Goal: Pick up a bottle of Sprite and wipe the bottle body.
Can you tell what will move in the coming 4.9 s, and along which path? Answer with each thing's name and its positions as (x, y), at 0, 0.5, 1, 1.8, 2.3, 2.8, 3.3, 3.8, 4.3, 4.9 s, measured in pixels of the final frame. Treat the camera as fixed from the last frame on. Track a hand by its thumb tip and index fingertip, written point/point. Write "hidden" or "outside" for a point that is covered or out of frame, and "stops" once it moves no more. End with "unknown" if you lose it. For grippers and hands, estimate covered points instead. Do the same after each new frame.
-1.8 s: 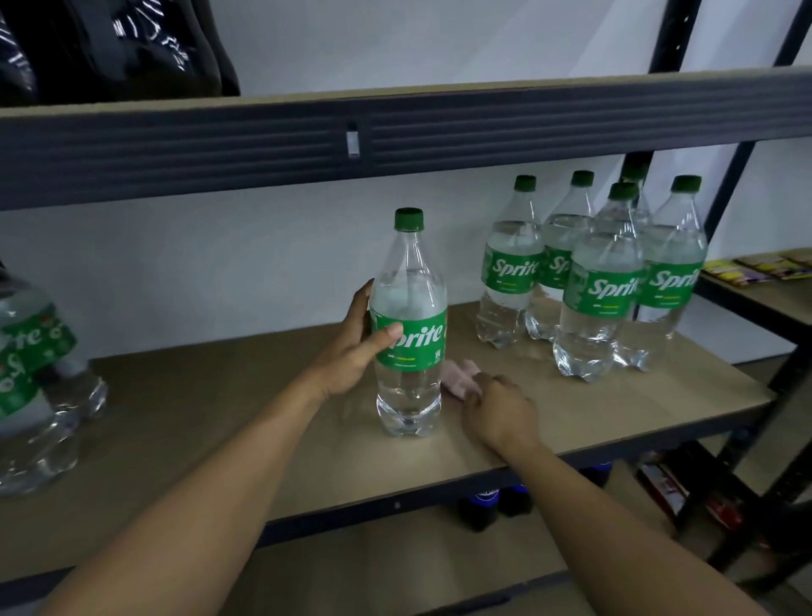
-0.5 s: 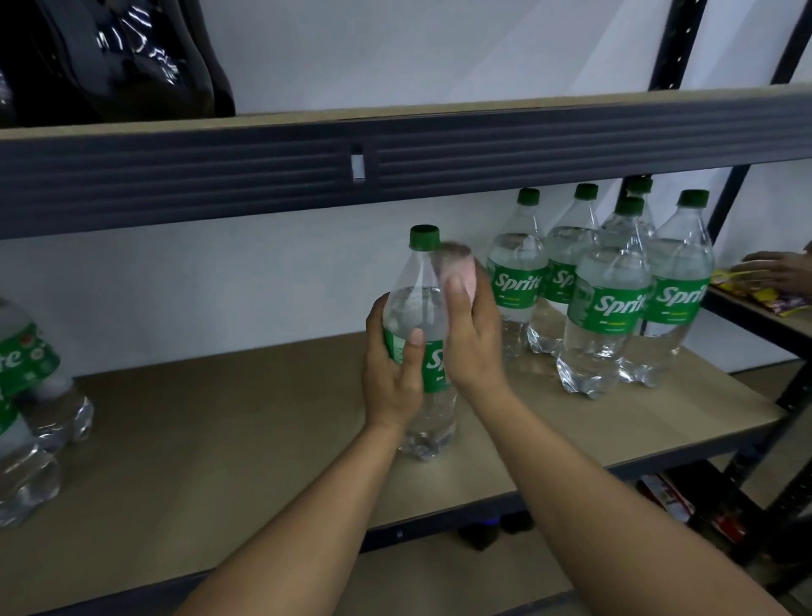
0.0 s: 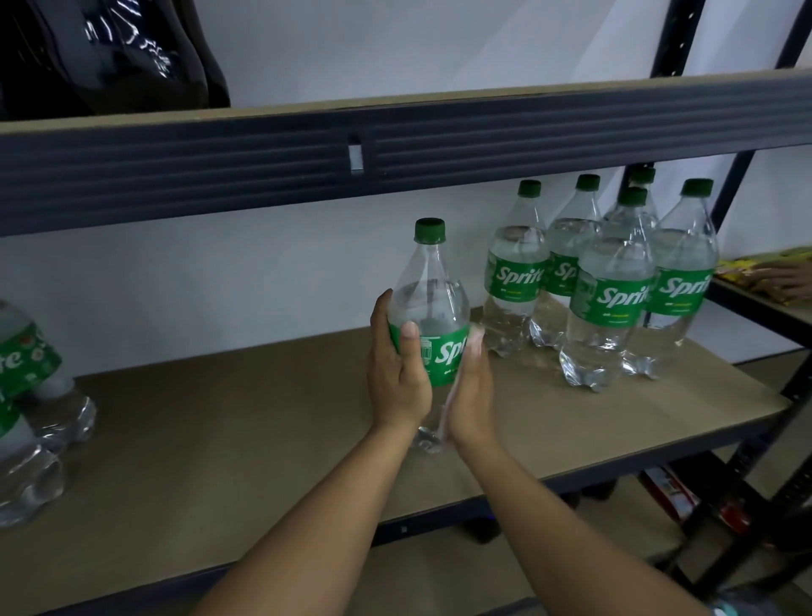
clear Sprite bottle with green label: (429, 342) (434, 343) (439, 342) stops
pink cloth: (464, 368) (469, 370) (473, 247) (483, 297) (474, 246) (483, 249) (476, 387) (475, 394) (475, 259) (479, 268)
left hand: (401, 319)/(393, 291) (436, 325)/(394, 280) (447, 321)/(417, 277) (433, 315)/(406, 283) (428, 316)/(405, 284) (435, 318)/(404, 287) (432, 322)/(403, 288) (449, 317)/(416, 283) (441, 312)/(418, 284) (443, 317)/(411, 284)
right hand: (466, 337)/(454, 312) (472, 331)/(464, 302) (465, 245)/(472, 210) (479, 293)/(483, 257) (475, 250)/(487, 212) (481, 257)/(488, 228) (482, 361)/(469, 337) (486, 362)/(469, 346) (474, 265)/(479, 229) (487, 270)/(476, 248)

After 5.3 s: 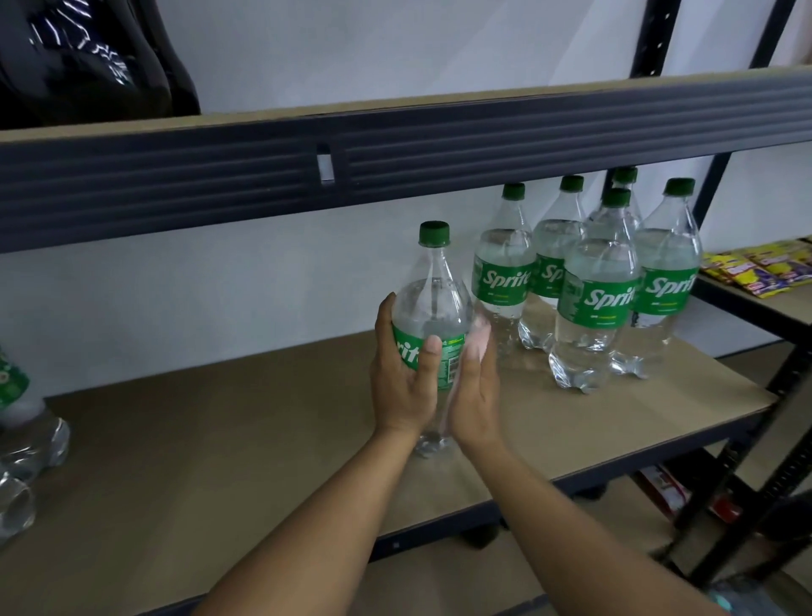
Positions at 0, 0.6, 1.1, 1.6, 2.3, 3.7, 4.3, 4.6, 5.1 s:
pink cloth: (473, 345) (456, 260) (465, 392) (460, 400) (462, 397) (462, 392) (464, 392) (460, 363) (464, 371)
right hand: (473, 329)/(471, 296) (462, 256)/(462, 220) (465, 374)/(461, 343) (455, 375)/(467, 343) (463, 364)/(458, 335) (466, 373)/(467, 341) (465, 372)/(462, 344) (454, 354)/(473, 318) (464, 347)/(461, 314)

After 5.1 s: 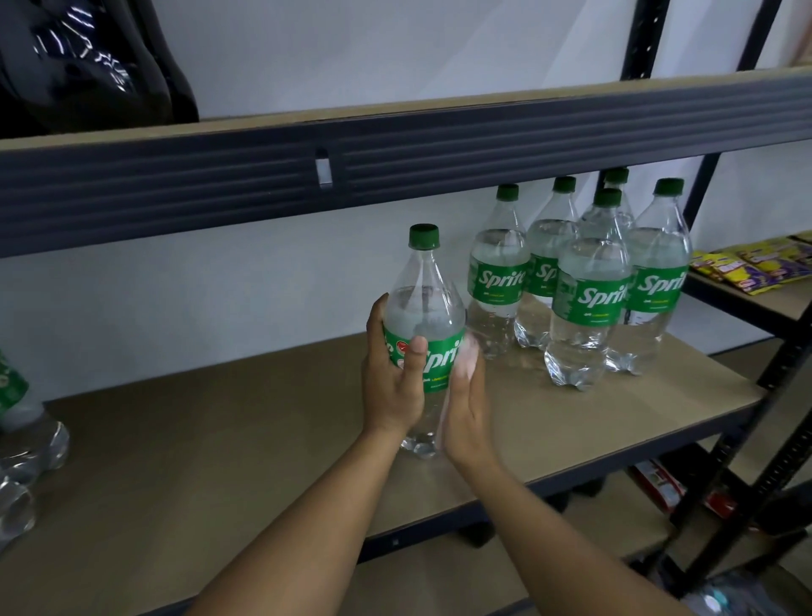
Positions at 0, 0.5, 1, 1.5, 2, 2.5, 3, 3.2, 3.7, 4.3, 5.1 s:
clear Sprite bottle with green label: (424, 348) (422, 347) (428, 344) (427, 347) (427, 350) (430, 352) (430, 351) (430, 350) (430, 352) (432, 350) (511, 358)
pink cloth: (461, 368) (463, 281) (465, 383) (463, 273) (465, 271) (462, 402) (442, 242) (469, 319) (447, 241) (455, 403) (564, 218)
left hand: (416, 326)/(388, 294) (407, 326)/(385, 296) (414, 330)/(385, 298) (438, 329)/(394, 288) (438, 333)/(397, 289) (440, 329)/(403, 291) (420, 323)/(394, 292) (420, 323)/(395, 291) (417, 324)/(394, 292) (421, 326)/(397, 295) (532, 343)/(501, 296)
right hand: (460, 345)/(457, 312) (468, 289)/(461, 261) (463, 366)/(459, 336) (461, 274)/(462, 242) (463, 284)/(465, 254) (467, 370)/(465, 337) (472, 228)/(451, 209) (474, 308)/(467, 280) (467, 239)/(456, 217) (469, 376)/(461, 349) (564, 218)/(561, 217)

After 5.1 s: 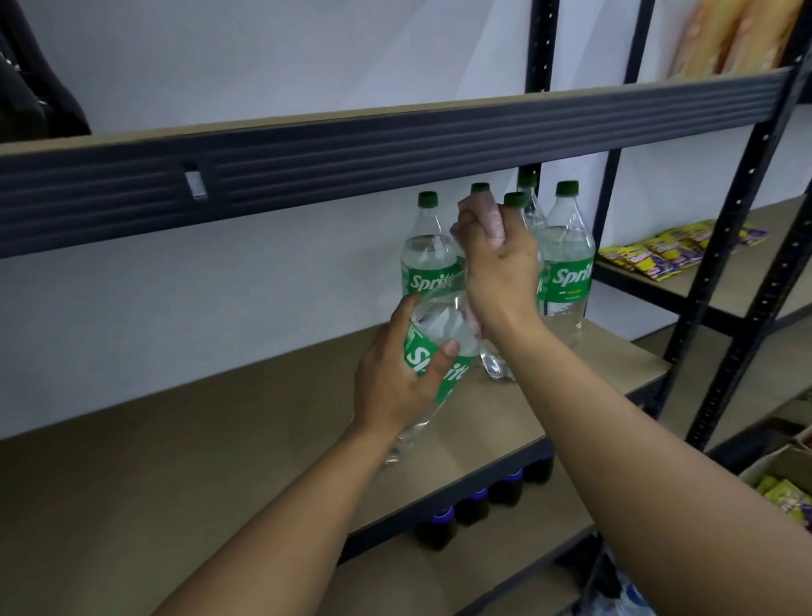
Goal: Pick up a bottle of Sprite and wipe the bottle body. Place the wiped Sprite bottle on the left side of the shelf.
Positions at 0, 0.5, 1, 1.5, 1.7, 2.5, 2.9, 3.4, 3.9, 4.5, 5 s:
clear Sprite bottle with green label: (434, 356) (438, 349) (441, 346) (409, 343) (379, 345) (357, 354) (344, 356) (152, 397) outside outside outside
pink cloth: (481, 221) (483, 225) (482, 227) (444, 226) (424, 296) (427, 397) (447, 407) stops
left hand: (450, 339)/(422, 297) (458, 342)/(424, 295) (462, 336)/(427, 293) (421, 327)/(388, 290) (381, 320)/(364, 290) (342, 332)/(320, 305) (355, 391)/(315, 350) (178, 429)/(155, 396) (6, 481)/outside outside outside
right hand: (466, 220)/(463, 219) (471, 223)/(465, 223) (471, 225)/(465, 219) (434, 224)/(438, 203) (414, 288)/(420, 263) (414, 391)/(434, 371) (360, 386)/(379, 345) (197, 424)/(211, 380) (28, 478)/(83, 433) (30, 484)/(61, 437) (22, 476)/(51, 426)

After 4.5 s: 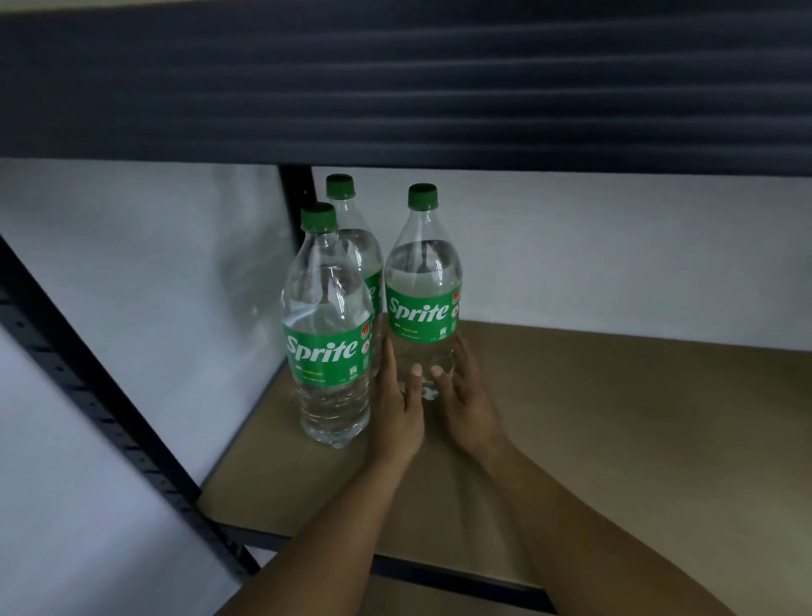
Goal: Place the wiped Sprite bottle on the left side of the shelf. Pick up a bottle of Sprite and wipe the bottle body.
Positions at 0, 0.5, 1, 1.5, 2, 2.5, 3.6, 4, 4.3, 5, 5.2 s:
left hand: (417, 361)/(384, 331) (416, 357)/(384, 327) (421, 354)/(389, 321) (425, 381)/(423, 371) (769, 352)/(767, 354) outside outside outside outside outside outside
right hand: (440, 372)/(458, 340) (434, 362)/(454, 327) (438, 357)/(452, 323) (458, 392)/(449, 398) outside outside outside outside outside outside outside

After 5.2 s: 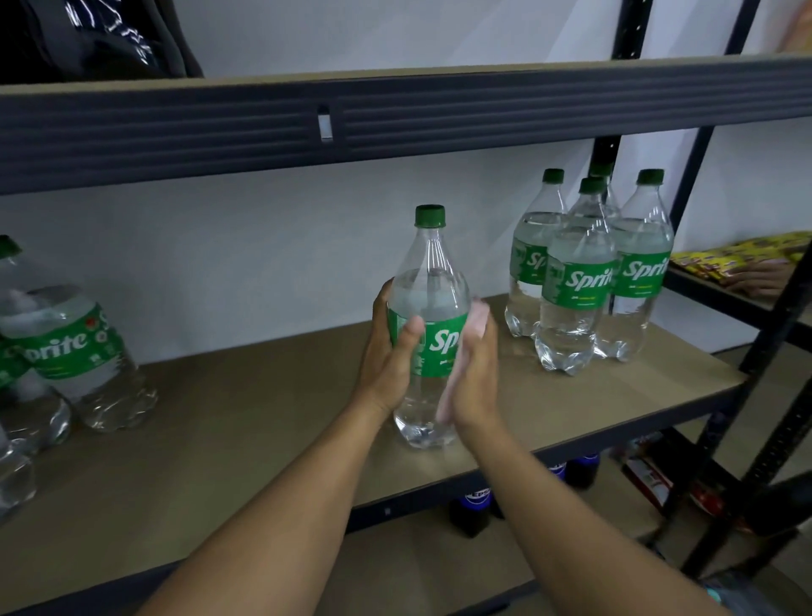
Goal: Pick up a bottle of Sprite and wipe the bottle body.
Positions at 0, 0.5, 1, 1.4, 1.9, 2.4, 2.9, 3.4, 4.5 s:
clear Sprite bottle with green label: (428, 335) (431, 336) (436, 332) (438, 332) (439, 330) (442, 330) stops
pink cloth: (464, 353) (461, 394) (467, 379) (477, 240) (487, 308) (479, 369) (480, 283) (475, 232) (484, 358)
left hand: (439, 313)/(411, 281) (428, 309)/(411, 280) (427, 310)/(415, 281) (446, 309)/(417, 273) (456, 307)/(417, 274) (445, 306)/(424, 275) (448, 305)/(427, 274) (433, 301)/(414, 276) (445, 304)/(422, 270)
right hand: (461, 327)/(462, 305) (465, 355)/(460, 331) (471, 340)/(471, 314) (479, 241)/(474, 224) (490, 302)/(472, 283) (482, 328)/(471, 309) (484, 270)/(485, 241) (477, 232)/(473, 214) (492, 327)/(472, 309)

